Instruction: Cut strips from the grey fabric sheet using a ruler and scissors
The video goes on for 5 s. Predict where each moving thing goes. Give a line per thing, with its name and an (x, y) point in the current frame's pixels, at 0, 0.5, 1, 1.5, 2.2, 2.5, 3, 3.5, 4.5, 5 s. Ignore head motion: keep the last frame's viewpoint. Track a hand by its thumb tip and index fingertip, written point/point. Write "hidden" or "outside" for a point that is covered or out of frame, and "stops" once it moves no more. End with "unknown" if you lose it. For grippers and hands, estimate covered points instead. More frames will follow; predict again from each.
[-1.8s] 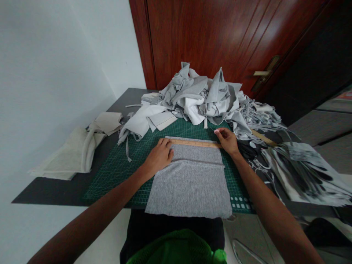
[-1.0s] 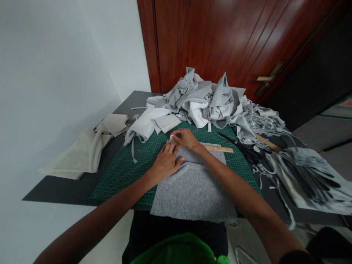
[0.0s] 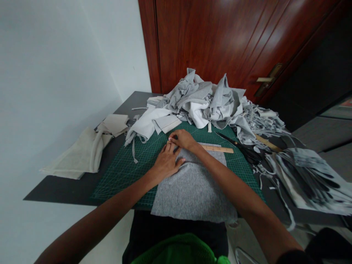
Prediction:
pink tailor's chalk: (171, 139) (174, 139) (178, 140) (184, 141) (191, 142) (194, 142) (199, 142) (201, 142) (218, 145) (224, 144)
right hand: (170, 139)/(169, 140) (173, 140)/(172, 141) (178, 140)/(176, 141) (183, 141)/(181, 142) (191, 141)/(190, 142) (194, 142)/(193, 143) (198, 143)/(198, 144) (200, 143)/(199, 144) (217, 145)/(216, 146) (223, 142)/(221, 143)

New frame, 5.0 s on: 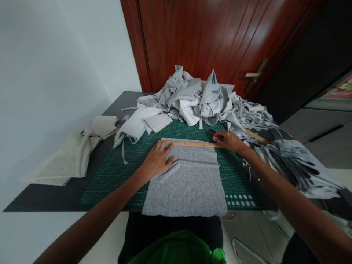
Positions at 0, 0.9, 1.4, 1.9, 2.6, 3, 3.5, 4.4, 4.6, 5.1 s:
pink tailor's chalk: (215, 140) hidden hidden hidden (207, 135) stops
left hand: (177, 157)/(173, 144) (175, 153)/(174, 144) (175, 153)/(173, 144) (176, 154)/(174, 144) (175, 154)/(173, 143) (175, 154)/(174, 144) (162, 145)/(164, 139) (162, 141)/(166, 140) (164, 142)/(172, 141) (181, 157)/(184, 146)
right hand: (214, 139)/(213, 139) (207, 141)/(206, 142) (205, 141)/(205, 142) (204, 138)/(204, 140) (213, 140)/(211, 142) (215, 140)/(214, 142) (217, 146)/(215, 144) (217, 146)/(214, 143) (218, 146)/(214, 144) (212, 146)/(205, 143)

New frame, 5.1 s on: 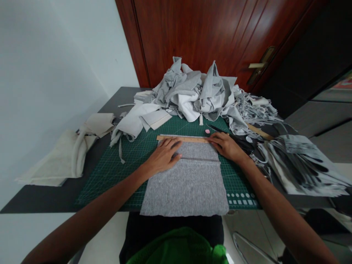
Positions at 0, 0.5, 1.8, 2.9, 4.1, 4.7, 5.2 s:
pink tailor's chalk: (207, 131) (207, 131) (160, 133) (167, 135) (188, 135) (200, 136) (209, 137)
left hand: (180, 155)/(183, 143) (191, 154)/(189, 140) stops
right hand: (212, 143)/(205, 140) (210, 143)/(204, 142) (159, 133)/(158, 134) (167, 135)/(166, 136) (188, 135)/(187, 136) (200, 136)/(198, 137) (208, 137)/(207, 138)

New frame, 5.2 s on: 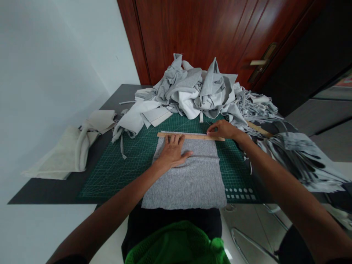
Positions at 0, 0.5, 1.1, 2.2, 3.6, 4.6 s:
pink tailor's chalk: (208, 133) (217, 134) (200, 122) stops
left hand: (192, 152)/(184, 136) (193, 152)/(185, 136) (188, 147)/(184, 137) (185, 143)/(187, 136) (186, 146)/(186, 135) (206, 132)/(208, 134)
right hand: (208, 134)/(207, 135) (216, 135)/(216, 136) (201, 124)/(199, 121) (210, 133)/(208, 135) (215, 144)/(211, 145) (239, 140)/(235, 140)

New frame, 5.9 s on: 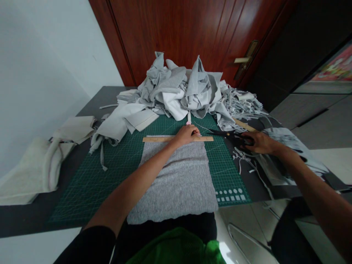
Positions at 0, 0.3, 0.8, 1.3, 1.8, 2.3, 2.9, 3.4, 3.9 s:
black scissors: (232, 136) (232, 135) (225, 136) (220, 137) stops
right hand: (242, 145)/(239, 139) (243, 146)/(239, 140) (236, 145)/(235, 142) (233, 146)/(229, 143) (231, 145)/(228, 141) (231, 145)/(229, 142) (231, 145)/(231, 143) stops

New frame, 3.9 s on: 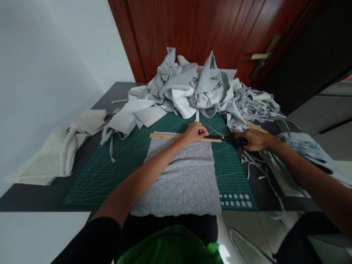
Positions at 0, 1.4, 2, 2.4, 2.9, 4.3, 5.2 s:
left hand: (208, 133)/(206, 136) (206, 128)/(206, 132) (197, 134)/(196, 135) (195, 133)/(195, 135) (194, 132)/(193, 136) (201, 133)/(201, 137) (200, 132)/(200, 135)
right hand: (241, 148)/(242, 145) (235, 146)/(235, 144) stops

